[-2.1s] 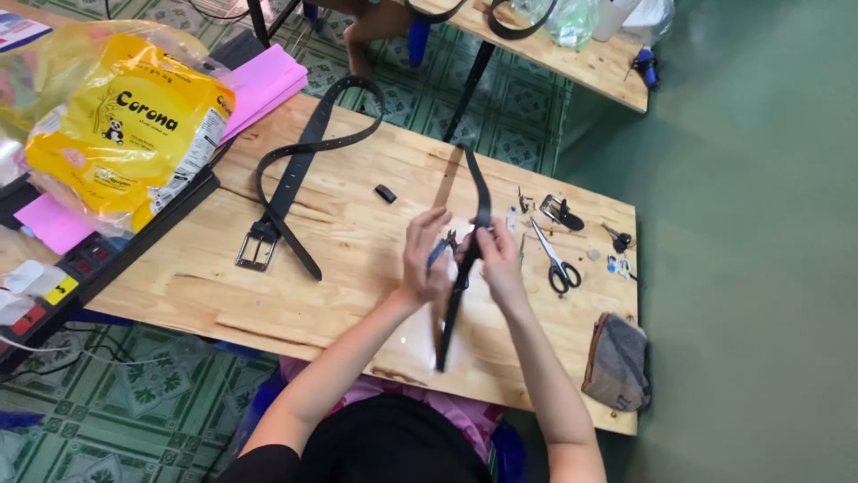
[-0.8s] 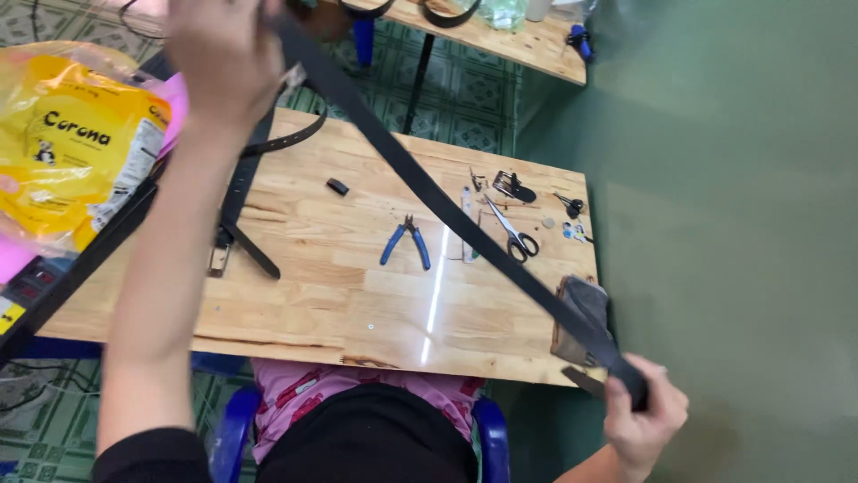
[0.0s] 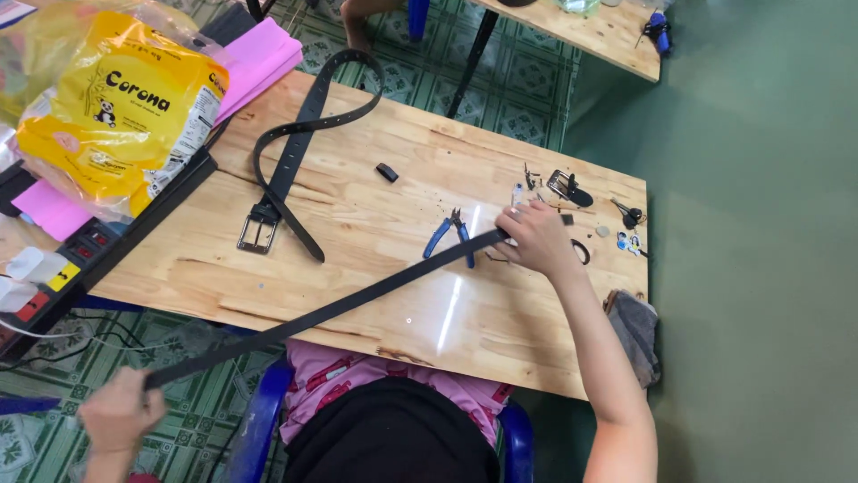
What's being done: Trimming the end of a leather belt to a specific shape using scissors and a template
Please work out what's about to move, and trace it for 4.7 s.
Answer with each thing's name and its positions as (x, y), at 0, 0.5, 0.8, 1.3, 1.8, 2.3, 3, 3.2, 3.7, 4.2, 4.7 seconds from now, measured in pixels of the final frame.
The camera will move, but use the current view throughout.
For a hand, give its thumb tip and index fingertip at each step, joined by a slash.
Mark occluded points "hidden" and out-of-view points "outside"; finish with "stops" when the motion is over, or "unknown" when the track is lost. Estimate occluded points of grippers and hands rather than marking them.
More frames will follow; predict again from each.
black leather belt strap: (342, 306) (371, 287) (388, 277) (435, 240) (441, 238) (438, 239) (444, 223) (442, 230) (435, 221) (438, 230) (430, 228)
left hand: (150, 385)/(149, 376) (218, 404)/(216, 370) (229, 388)/(236, 352) (421, 276)/(421, 231) (435, 262)/(430, 235) (438, 247)/(437, 232) (438, 237)/(440, 224) (439, 240)/(441, 227) (433, 231)/(434, 220) (437, 238)/(441, 228) (434, 233)/(433, 222)
right hand: (490, 237)/(503, 229) (470, 217)/(463, 211) (486, 196)/(478, 195) (496, 177)/(489, 177) (477, 185)/(477, 181) (473, 193)/(465, 182) (434, 270)/(460, 244) (449, 262)/(459, 231) (450, 260)/(460, 229) (444, 260)/(456, 234) (448, 261)/(455, 235)

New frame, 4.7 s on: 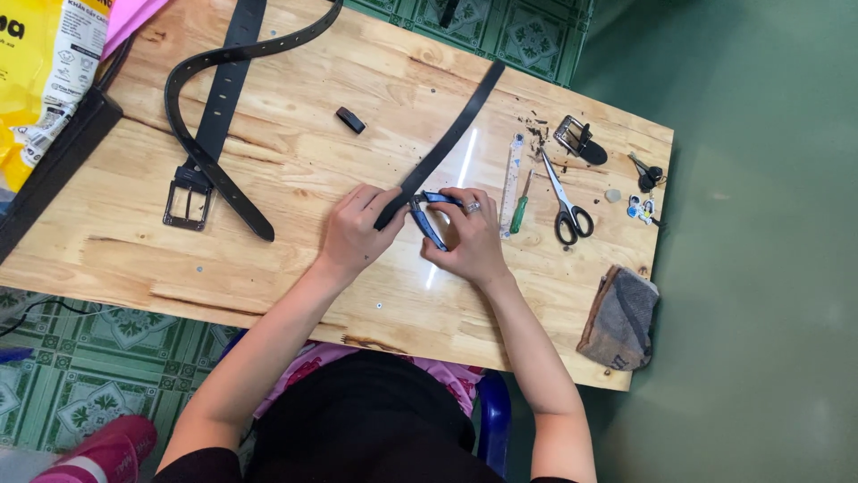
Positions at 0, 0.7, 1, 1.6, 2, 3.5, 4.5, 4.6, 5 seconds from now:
black leather belt strap: (399, 200) (405, 213) (404, 213) (401, 222) (405, 218) (405, 216) (418, 191) stops
black-handled scissors: (564, 204) (564, 204) (564, 204) (564, 204) (564, 204) (578, 217) (576, 238) (581, 239) (600, 248)
left hand: (405, 206)/(402, 192) (409, 218)/(410, 206) (410, 218)/(409, 207) (416, 209)/(444, 184) (424, 215)/(442, 176) (421, 211)/(439, 172) (417, 195)/(435, 185) stops
right hand: (421, 240)/(431, 209) (423, 240)/(431, 210) (424, 240)/(429, 207) (427, 242)/(425, 205) (428, 240)/(430, 204) (634, 239)/(616, 232) (628, 233)/(608, 244) (631, 233)/(613, 249) (674, 242)/(643, 256)

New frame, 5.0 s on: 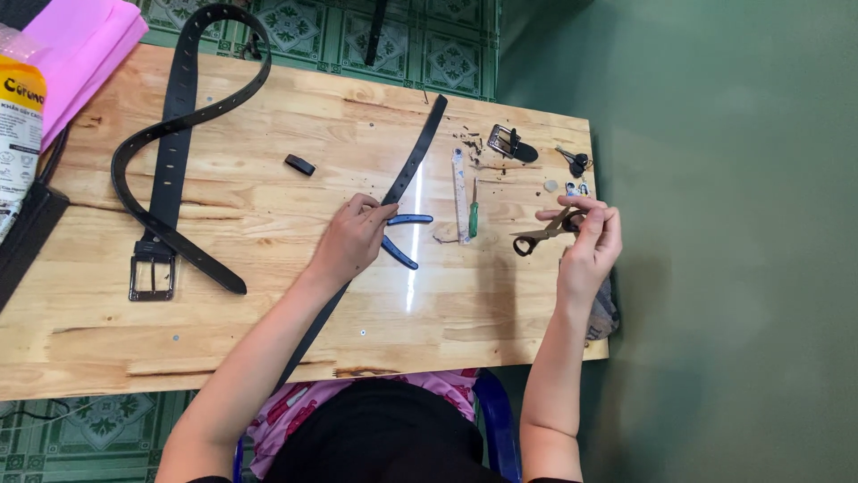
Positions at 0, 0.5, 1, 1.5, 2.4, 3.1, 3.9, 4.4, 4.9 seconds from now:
black leather belt strap: (381, 215) (372, 233) (367, 240) (360, 258) (357, 262) stops
black-handled scissors: (550, 231) (539, 244) (464, 226) (392, 196) (372, 186) (380, 208) (374, 219) (378, 203) (373, 203)
left hand: (380, 221)/(394, 210) (374, 224)/(394, 207) (379, 240)/(391, 195) (384, 246)/(381, 182) (389, 248)/(375, 215) (383, 246)/(382, 189) (381, 247)/(379, 212) (383, 247)/(379, 193) (382, 248)/(379, 202)
right hand: (604, 210)/(583, 228) (574, 196)/(551, 207) (476, 177)/(456, 170) (398, 159)/(373, 167) (387, 169)/(343, 177) (405, 203)/(409, 192) (409, 203)/(379, 195) (399, 186)/(379, 161) (384, 169)/(370, 170)

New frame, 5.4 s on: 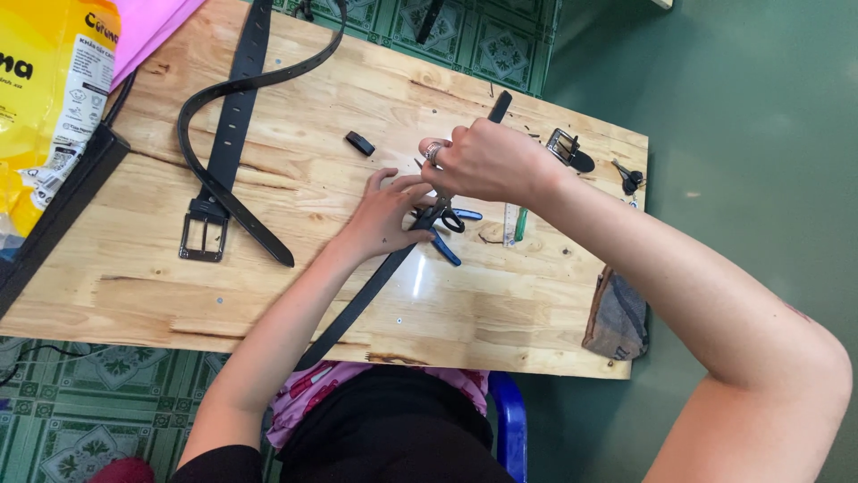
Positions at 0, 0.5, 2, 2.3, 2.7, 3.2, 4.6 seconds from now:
black-handled scissors: (444, 201) (441, 211) (435, 212) (430, 213) (427, 214) (436, 212) (418, 220)
left hand: (432, 238)/(433, 197) (424, 235)/(437, 183) (431, 238)/(441, 177) (431, 238)/(439, 178) (430, 238)/(439, 179) (416, 232)/(439, 184) (392, 256)/(427, 186)
right hand: (456, 168)/(448, 168) (467, 177)/(474, 174) (464, 198)/(468, 182) (471, 197)/(463, 199) (469, 195)/(457, 198) (481, 198)/(476, 208) (457, 208)/(461, 214)

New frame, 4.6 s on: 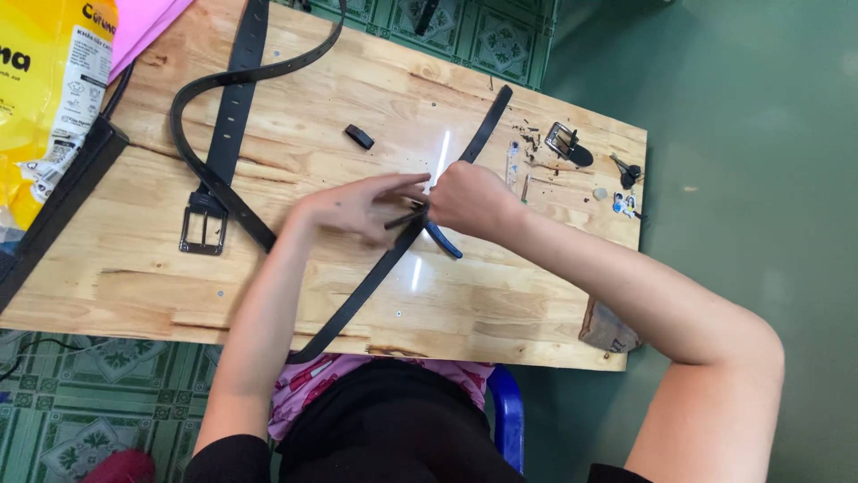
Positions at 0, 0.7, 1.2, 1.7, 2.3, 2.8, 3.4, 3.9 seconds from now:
black-handled scissors: (417, 212) (418, 190) (421, 190) (420, 234) (426, 235) (418, 188) (419, 205) (426, 179)
left hand: (391, 248)/(425, 178) (380, 166)/(392, 138) (370, 152)/(381, 133) (364, 149)/(374, 133) (370, 152)/(376, 134) (388, 160)/(394, 147) (376, 169)/(392, 172) (447, 200)/(443, 199)
right hand: (456, 201)/(460, 207) (460, 194)/(463, 202) (463, 203)/(463, 200) (459, 205)/(453, 214) (461, 202)/(454, 212) (448, 198)/(448, 194) (456, 192)/(452, 197) (457, 193)/(461, 185)

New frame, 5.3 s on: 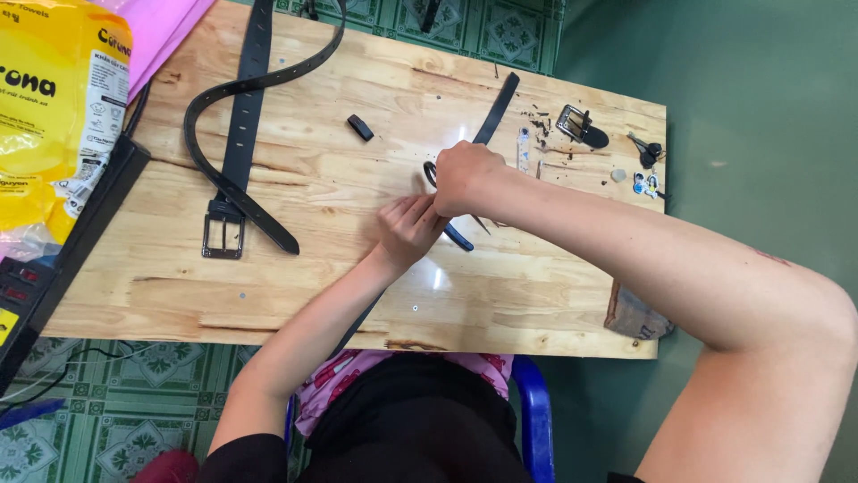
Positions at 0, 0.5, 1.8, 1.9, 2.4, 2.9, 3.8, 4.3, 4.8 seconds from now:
black leather belt strap: (418, 241) (417, 241) (415, 233) (415, 233) (427, 228) (435, 208) (405, 249) (408, 243) (411, 243)
black-handled scissors: (436, 178) (432, 181) (448, 194) (450, 197) (446, 200) (457, 183) (446, 192) (460, 185) (456, 186)
left hand: (448, 204)/(439, 207) (445, 200)/(440, 206) (355, 161)/(383, 164) (378, 174)/(401, 174) (458, 197)/(448, 189) (453, 193)/(450, 199) (439, 201)/(437, 200) (447, 193)/(450, 193) (449, 189)/(452, 190)
right hand: (450, 184)/(456, 189) (441, 186)/(445, 170) (446, 171)/(452, 164) (447, 165)/(454, 156) (459, 163)/(464, 149) (453, 190)/(464, 153) (456, 191)/(458, 190) (469, 188)/(474, 196) (465, 189)/(465, 184)

